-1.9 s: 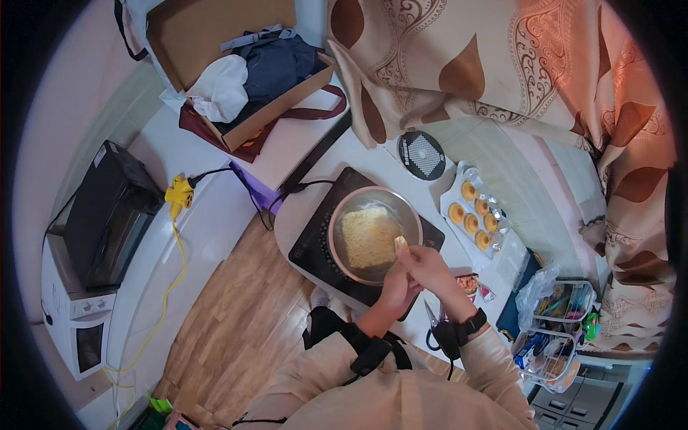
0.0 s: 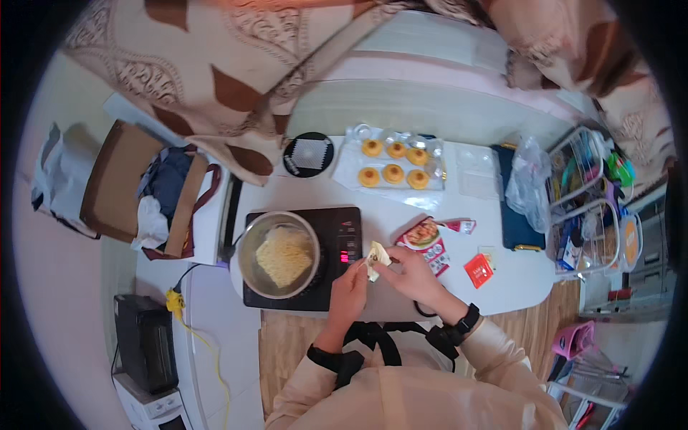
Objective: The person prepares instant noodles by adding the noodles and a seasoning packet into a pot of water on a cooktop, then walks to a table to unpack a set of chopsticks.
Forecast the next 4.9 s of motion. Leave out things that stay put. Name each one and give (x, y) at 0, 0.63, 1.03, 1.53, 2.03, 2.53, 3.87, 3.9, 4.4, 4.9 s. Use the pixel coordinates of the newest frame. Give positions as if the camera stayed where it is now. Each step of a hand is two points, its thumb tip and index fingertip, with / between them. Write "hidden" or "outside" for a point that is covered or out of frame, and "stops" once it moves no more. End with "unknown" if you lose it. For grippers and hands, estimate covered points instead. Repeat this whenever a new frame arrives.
cream foil seasoning sachet: (376, 259) (448, 268) (430, 253) stops
red sauce sachet: (478, 270) (478, 270) (467, 268) (471, 270) (464, 260) (453, 276) (440, 286) (440, 286) (435, 305) (414, 296)
left hand: (361, 266)/(364, 259) (380, 295)/(383, 288) (370, 291)/(375, 288) (435, 278)/(435, 259) (448, 262)/(444, 246) (455, 278)/(452, 266) (434, 281)/(435, 280) (434, 282)/(434, 281) (436, 297)/(434, 293) (404, 291)/(409, 289)
right hand: (380, 263)/(380, 254) (450, 266)/(447, 262) (466, 266)/(479, 250) (481, 266)/(476, 267) (482, 271)/(479, 277) (474, 277)/(473, 267) (448, 281)/(453, 280) (447, 282)/(451, 281) (445, 295)/(443, 295) (429, 299)/(429, 284)

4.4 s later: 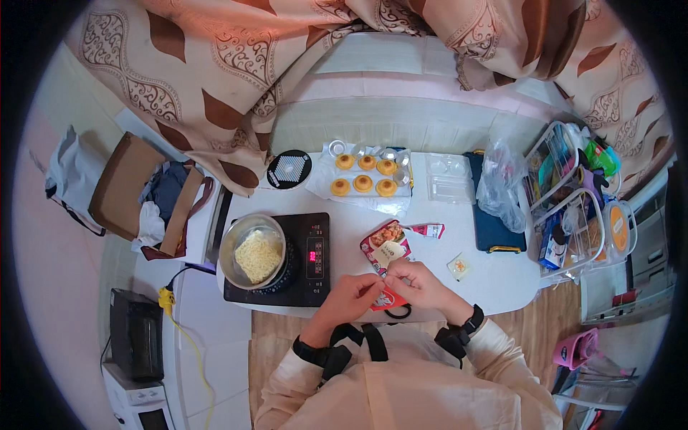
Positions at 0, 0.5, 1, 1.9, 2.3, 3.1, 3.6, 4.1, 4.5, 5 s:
red sauce sachet: (386, 298) (364, 291) (342, 301) (372, 290) (381, 287) (391, 285) (344, 280) (289, 286) (267, 255) (267, 250)
black-handled scissors: (397, 312) (396, 301) (419, 298) (421, 276) (426, 275) (435, 277) (431, 287) hidden hidden hidden
left hand: (382, 287)/(383, 285) (352, 283)/(360, 282) (335, 300)/(339, 293) (363, 282)/(370, 280) (371, 278)/(379, 276) (384, 278)/(388, 278) (327, 287)/(336, 281) (282, 284)/(291, 276) (274, 261)/(278, 252) (285, 253)/(293, 245)
right hand: (389, 284)/(390, 286) (401, 305)/(400, 290) (415, 316)/(423, 300) (427, 296)/(440, 273) (427, 293)/(447, 272) (434, 291)/(446, 279) (426, 298)/(443, 300) (345, 273)/(341, 262) (280, 244)/(283, 245) (278, 242)/(280, 239)

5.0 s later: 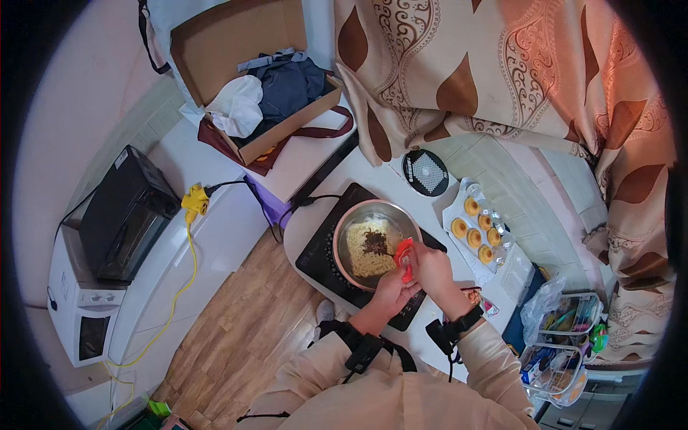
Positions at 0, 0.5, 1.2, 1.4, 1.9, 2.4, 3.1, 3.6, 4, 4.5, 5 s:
red sauce sachet: (405, 259) (399, 265) (394, 261) (394, 260) (397, 261) (394, 262) (401, 262) (419, 265) (443, 283) (389, 269) (389, 254)
left hand: (404, 264)/(416, 261) (398, 256)/(410, 257) (410, 269)/(412, 270) (410, 266)/(413, 268) (415, 270)/(417, 270) (407, 268)/(411, 270) (416, 271)/(418, 277) (411, 268)/(419, 271) (429, 283)/(427, 284) (386, 267)/(400, 262) (401, 264)/(405, 256)
right hand: (412, 254)/(413, 250) (409, 276)/(405, 261) (397, 260)/(403, 266) (396, 256)/(402, 265) (397, 258)/(403, 262) (401, 262)/(403, 268) (401, 260)/(408, 264) (420, 274)/(424, 263) (449, 279)/(452, 275) (399, 285)/(395, 275) (391, 257)/(393, 262)

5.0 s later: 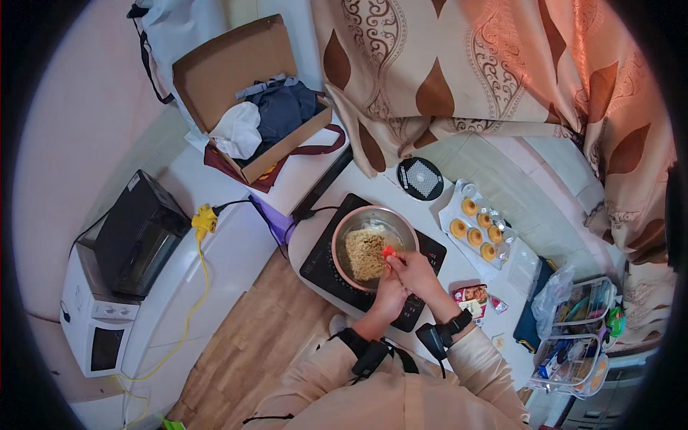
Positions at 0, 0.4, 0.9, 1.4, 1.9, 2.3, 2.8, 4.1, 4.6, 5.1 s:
red sauce sachet: (389, 255) (389, 261) (394, 264) (420, 268) (455, 311) (456, 299) (477, 303) stops
pale dried vegetable sachet: (499, 342) (499, 342) (499, 342) (499, 342) (499, 342) (491, 341) (506, 341) (450, 335) stops
black-handled scissors: hidden hidden hidden (483, 346) (483, 346) (483, 346) (483, 346) (483, 348) (469, 325) (467, 320)
left hand: (401, 265)/(406, 257) (410, 274)/(411, 267) (411, 273)/(416, 274) (420, 290)/(419, 278) (448, 305)/(443, 301) (449, 304)/(441, 297) (496, 332)/(496, 324) (438, 323)/(439, 319) (448, 327)/(444, 322) (441, 322)/(443, 316)
right hand: (391, 258)/(395, 264) (391, 260)/(394, 267) (394, 256)/(396, 266) (417, 279)/(432, 268) (466, 319)/(464, 318) (484, 344)/(500, 339) (497, 345)/(496, 342) (475, 348)/(480, 342) (452, 328)/(465, 314) (450, 322)/(459, 310)

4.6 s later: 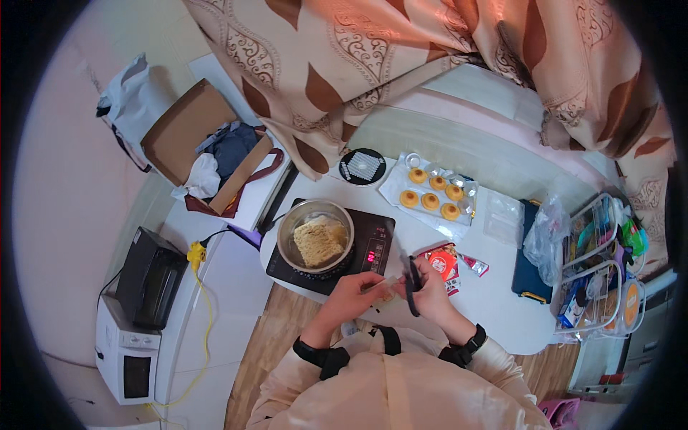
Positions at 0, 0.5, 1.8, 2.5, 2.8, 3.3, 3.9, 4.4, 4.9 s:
pale dried vegetable sachet: (387, 290) (376, 287) (360, 285) (356, 287) (373, 288) (447, 296) (431, 284) (353, 241) (333, 231)
black-handled scissors: (412, 282) (403, 277) (406, 288) (402, 286) (417, 289) (470, 313) (469, 304) hidden hidden
left hand: (385, 287)/(385, 285) (375, 284)/(378, 278) (358, 279)/(364, 276) (353, 281)/(359, 282) (369, 279)/(373, 283) (442, 291)/(440, 295) (414, 277)/(423, 278) (340, 244)/(354, 239) (337, 240)/(350, 234)
right hand: (395, 289)/(406, 273) (385, 282)/(393, 269) (405, 309)/(417, 287) (399, 305)/(417, 288) (413, 304)/(433, 292) (462, 323)/(476, 325) (466, 316)/(477, 311) (368, 240)/(372, 243) (346, 221)/(354, 223)

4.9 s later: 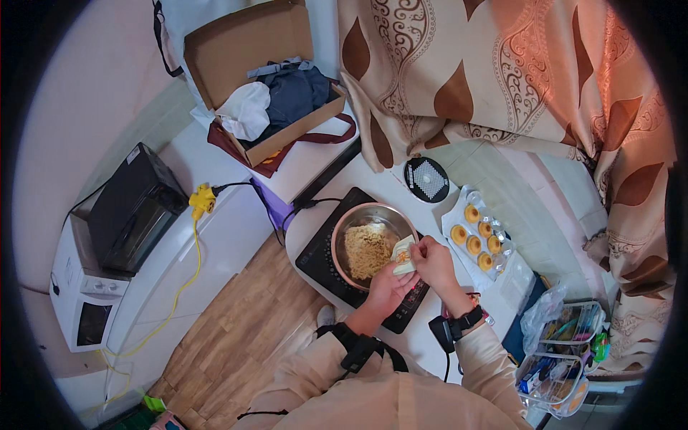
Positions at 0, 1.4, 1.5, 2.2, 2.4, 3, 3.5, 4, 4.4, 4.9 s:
left hand: (395, 261)/(407, 257) (394, 259)/(405, 268) (394, 259)/(405, 268) (394, 261)/(403, 271) (398, 264)/(407, 275) (401, 270)/(405, 276) (396, 264)/(399, 277) stops
right hand: (414, 246)/(419, 251) (408, 254)/(416, 257) (408, 254)/(416, 256) (406, 259)/(416, 260) (408, 260)/(415, 260) (411, 261)/(412, 260) (408, 256)/(410, 260) (408, 258)/(413, 258) (404, 259)/(406, 262) (409, 255)/(410, 260)

